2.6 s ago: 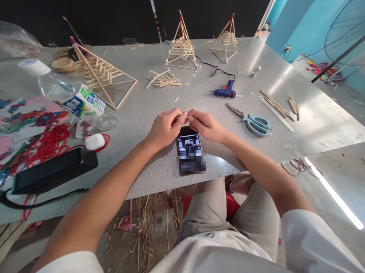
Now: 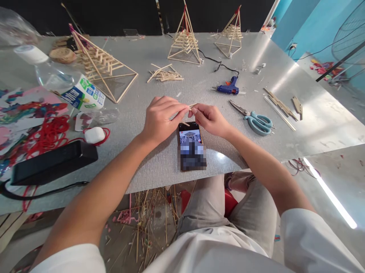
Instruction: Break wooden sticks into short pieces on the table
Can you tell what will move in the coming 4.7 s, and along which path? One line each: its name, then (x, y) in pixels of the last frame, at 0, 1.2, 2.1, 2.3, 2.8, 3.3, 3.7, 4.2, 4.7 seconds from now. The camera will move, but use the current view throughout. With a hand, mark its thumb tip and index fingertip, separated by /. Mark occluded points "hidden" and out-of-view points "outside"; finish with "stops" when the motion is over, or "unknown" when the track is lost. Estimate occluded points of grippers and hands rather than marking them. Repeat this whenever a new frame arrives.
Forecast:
V-shaped bent wooden stick: hidden (181, 114) (181, 114) hidden hidden hidden hidden (160, 111) hidden
left hand: (186, 109)/(188, 110) (175, 101)/(180, 101) (180, 104)/(188, 106) (188, 105)/(190, 106) (190, 106)/(188, 110) (190, 105)/(187, 112) (152, 87)/(153, 91) (169, 112)/(164, 114) (187, 111)/(186, 113)
right hand: (190, 109)/(189, 119) (191, 109)/(187, 116) (189, 109)/(188, 110) (189, 110)/(189, 111) (191, 112)/(194, 119) (193, 111)/(192, 114) (203, 103)/(201, 111) (194, 112)/(186, 110) (187, 114)/(185, 113)

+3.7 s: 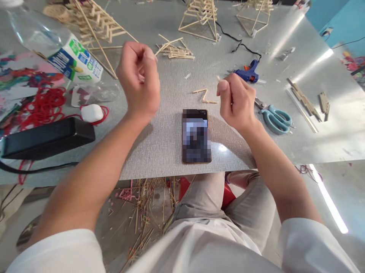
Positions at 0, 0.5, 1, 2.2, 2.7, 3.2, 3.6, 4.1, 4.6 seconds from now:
left hand: (157, 56)/(158, 65) (176, 95)/(170, 97) (197, 95)/(196, 98) (175, 91)/(178, 99) (178, 97)/(180, 101) (177, 98)/(183, 99) (181, 98)/(183, 99) (178, 95)/(183, 92) (178, 95)/(179, 97)
right hand: (219, 86)/(213, 96) (205, 98)/(196, 94) (197, 98)/(195, 97) (219, 144)/(209, 142) (222, 143)/(211, 140) (218, 144)/(209, 142) (220, 143)/(210, 140) stops

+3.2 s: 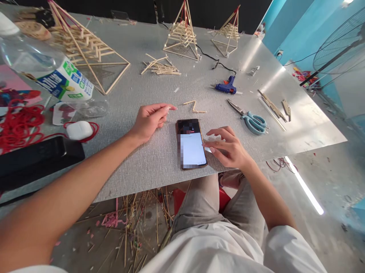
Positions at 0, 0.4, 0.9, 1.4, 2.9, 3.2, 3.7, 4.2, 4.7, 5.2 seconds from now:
right hand: (211, 148)/(203, 148) (213, 147)/(204, 146) (213, 147)/(205, 144) (213, 147)/(205, 144) (214, 147)/(205, 144) (213, 148)/(204, 145) (197, 133)/(188, 121) (189, 147)/(184, 116) (193, 134)/(188, 119) (194, 131)/(189, 126)

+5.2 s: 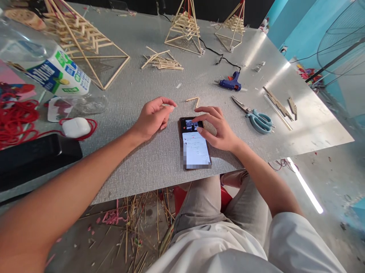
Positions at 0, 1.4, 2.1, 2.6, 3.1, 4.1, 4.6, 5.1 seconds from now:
left hand: (175, 110)/(174, 108) (186, 116)/(184, 121) (184, 115)/(183, 124) (185, 113)/(184, 122) (185, 117)/(184, 125) (183, 114)/(182, 125) stops
right hand: (198, 129)/(192, 124) (185, 112)/(181, 115) (185, 111)/(181, 114) (186, 110)/(182, 113) (184, 113)/(185, 116) (183, 115)/(184, 116) (183, 115)/(183, 116) (182, 112)/(183, 115)

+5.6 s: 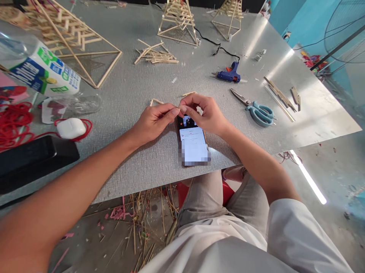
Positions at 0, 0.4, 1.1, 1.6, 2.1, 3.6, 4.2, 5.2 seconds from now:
left hand: (180, 111)/(181, 119) (178, 109)/(181, 120) (185, 118)/(185, 121) (179, 109)/(183, 109) (181, 111)/(182, 108) (177, 113)/(175, 118) (173, 113)/(174, 116) (172, 114)/(174, 117)
right hand: (177, 107)/(179, 112) (178, 105)/(181, 111) (179, 106)/(181, 110) (187, 140)/(181, 140) (187, 159)/(181, 161) (174, 114)/(182, 114) (171, 109)/(179, 112) (170, 112)/(180, 113)

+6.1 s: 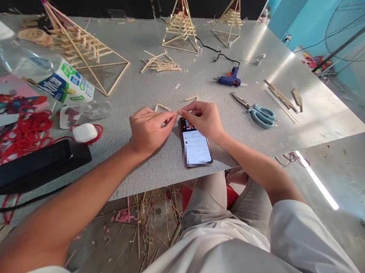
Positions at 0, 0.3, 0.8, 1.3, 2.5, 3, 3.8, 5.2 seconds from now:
left hand: (175, 114)/(175, 117) (174, 114)/(176, 117) (175, 114)/(175, 117) (175, 112)/(178, 104) (184, 123)/(177, 122) (177, 119)/(184, 119) (173, 117)/(162, 130) (180, 117)/(177, 122)
right hand: (173, 110)/(180, 116) (171, 108)/(180, 115) (169, 111)/(180, 117) (178, 192)/(189, 180) (196, 137)/(190, 113) (196, 132)/(191, 111) (194, 130)/(190, 113) (197, 118)/(192, 118)

